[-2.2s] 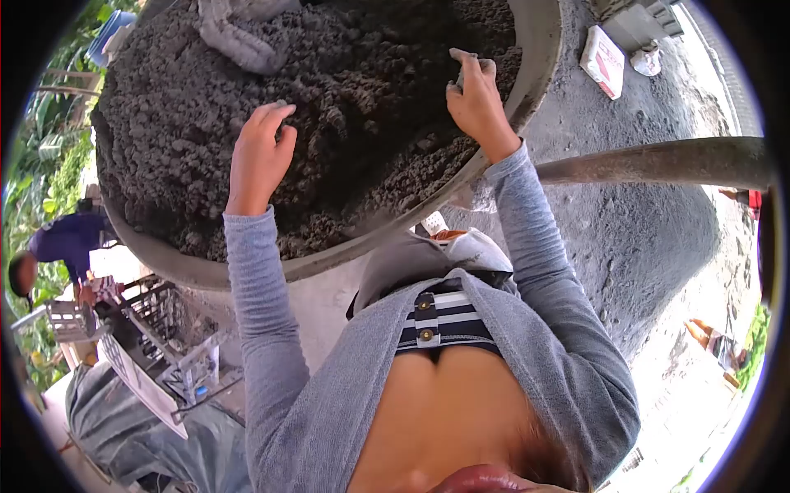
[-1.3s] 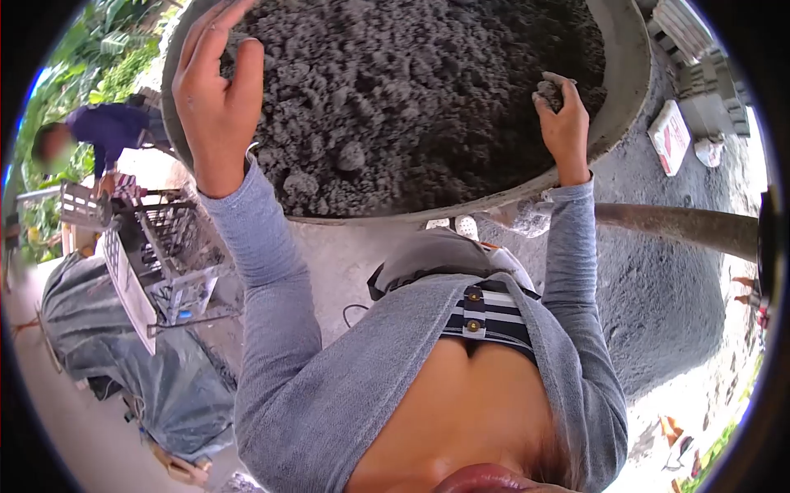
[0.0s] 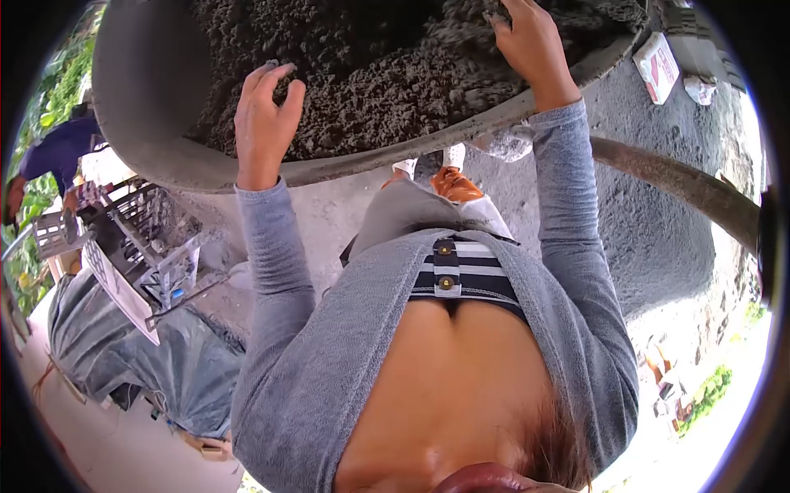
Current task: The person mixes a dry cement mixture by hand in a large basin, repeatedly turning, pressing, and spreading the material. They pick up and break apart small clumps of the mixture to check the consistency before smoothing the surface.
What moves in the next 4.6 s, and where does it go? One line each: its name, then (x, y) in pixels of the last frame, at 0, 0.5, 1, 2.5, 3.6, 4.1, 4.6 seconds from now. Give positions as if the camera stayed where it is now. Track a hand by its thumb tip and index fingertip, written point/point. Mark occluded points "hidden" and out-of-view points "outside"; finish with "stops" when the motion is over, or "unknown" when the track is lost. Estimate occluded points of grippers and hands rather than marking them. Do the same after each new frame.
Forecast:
small gray cement clump: (497, 15) hidden hidden hidden (486, 38) (392, 61) (456, 64)
left hand: (294, 82)/(288, 66) (284, 90)/(288, 74) (349, 67)/(347, 78) (264, 83)/(267, 83) (265, 45)/(263, 27) outside outside
right hand: (496, 15)/outside (480, 50)/(466, 23) (462, 60)/(461, 40) (477, 73)/(469, 50) (483, 45)/(466, 20) (385, 68)/(369, 37) (423, 75)/(424, 38)

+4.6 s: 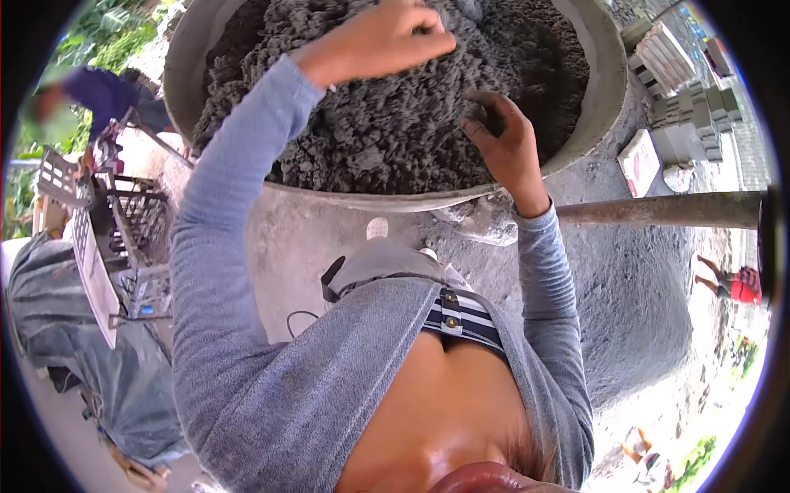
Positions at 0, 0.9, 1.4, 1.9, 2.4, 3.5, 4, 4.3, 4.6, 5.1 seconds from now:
small gray cement clump: (486, 120) (444, 183) (466, 113) hidden hidden hidden hidden hidden hidden hidden
left hand: (456, 48)/(432, 48) (371, 159)/(355, 179) (428, 131)/(416, 133) (290, 130)/(286, 111) (294, 131)/(288, 112) (289, 123)/(284, 103) (278, 114)/(269, 93) (278, 113)/(269, 93) (282, 115)/(276, 92) (255, 112)/(247, 86)
right hand: (465, 123)/(470, 100) (446, 179)/(436, 157) (475, 104)/(452, 95) unknown

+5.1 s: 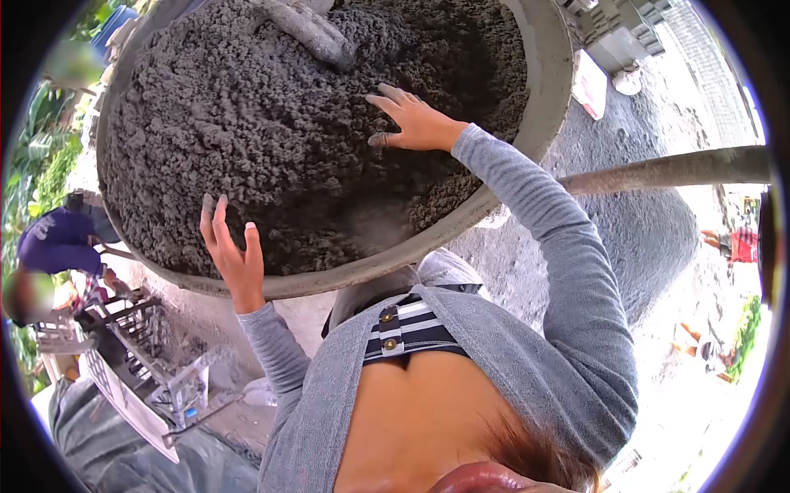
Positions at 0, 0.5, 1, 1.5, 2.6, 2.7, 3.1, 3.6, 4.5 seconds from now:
small gray cement clump: hidden hidden hidden hidden (415, 52) (399, 64) (401, 69) (383, 147) (385, 115)
left hand: (248, 223)/(225, 197) (254, 228)/(225, 201) (248, 221)/(252, 191) (297, 217)/(299, 203) (304, 235)/(302, 222) (303, 232)/(299, 219) (304, 232)/(295, 214) (318, 170)/(319, 154) (265, 129)/(264, 147)
right hand: (376, 144)/(374, 96) (378, 144)/(374, 88) (433, 71)/(449, 37) (464, 83)/(478, 51) (377, 55)/(377, 41) (382, 60)/(380, 48) (395, 68)/(391, 61) (380, 145)/(370, 140) (382, 119)/(373, 106)

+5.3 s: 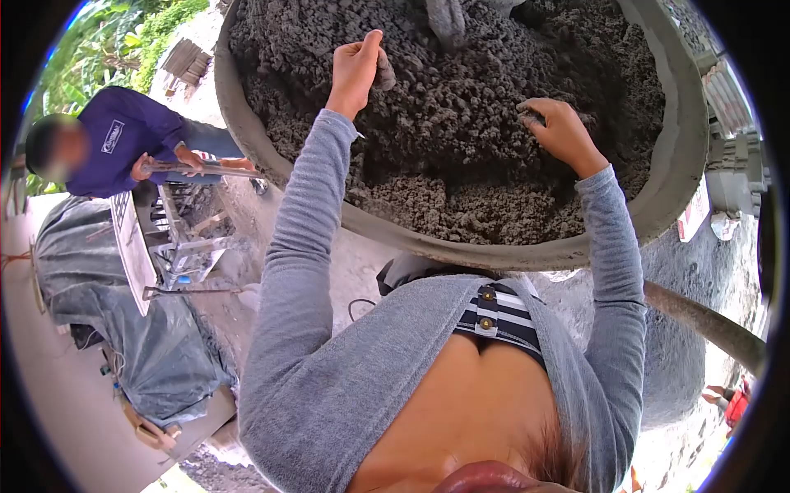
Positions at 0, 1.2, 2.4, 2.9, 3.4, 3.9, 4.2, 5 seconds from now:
small gray cement clump: hidden hidden (640, 131) (587, 87) (540, 130) hidden hidden hidden
left hand: (376, 31)/(383, 57) (429, 99)/(441, 68) (446, 36)/(485, 23) (429, 59)/(431, 60) (440, 87)/(416, 105) (438, 111)/(433, 88) (425, 101)/(433, 77) (460, 191)/(456, 173)
right hand: (525, 116)/(524, 104) (519, 158)/(539, 89) (632, 134)/(646, 108) (566, 89)/(564, 74) (545, 127)/(538, 109) (534, 132)/(529, 115) (527, 140)/(516, 125) (477, 223)/(476, 203)

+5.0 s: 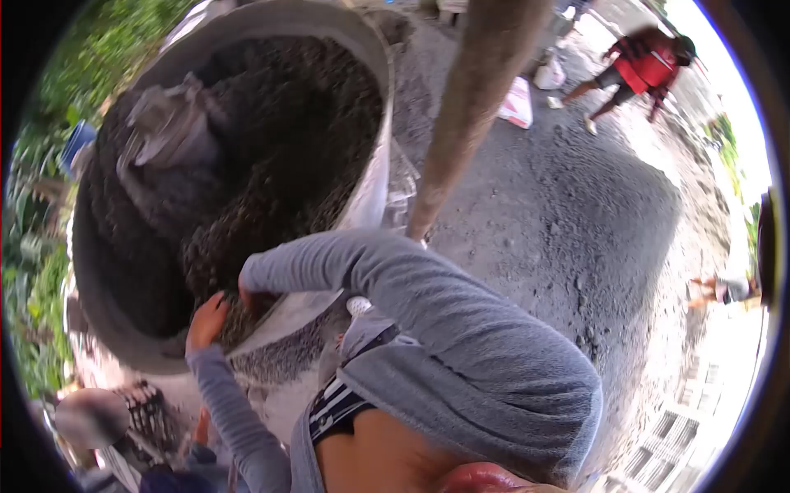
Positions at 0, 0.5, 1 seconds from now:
left hand: (222, 302)/(220, 291) (218, 300)/(215, 298) (206, 294)/(204, 293)
right hand: (259, 310)/(257, 297) (246, 288)/(254, 271) (249, 279)/(253, 264)

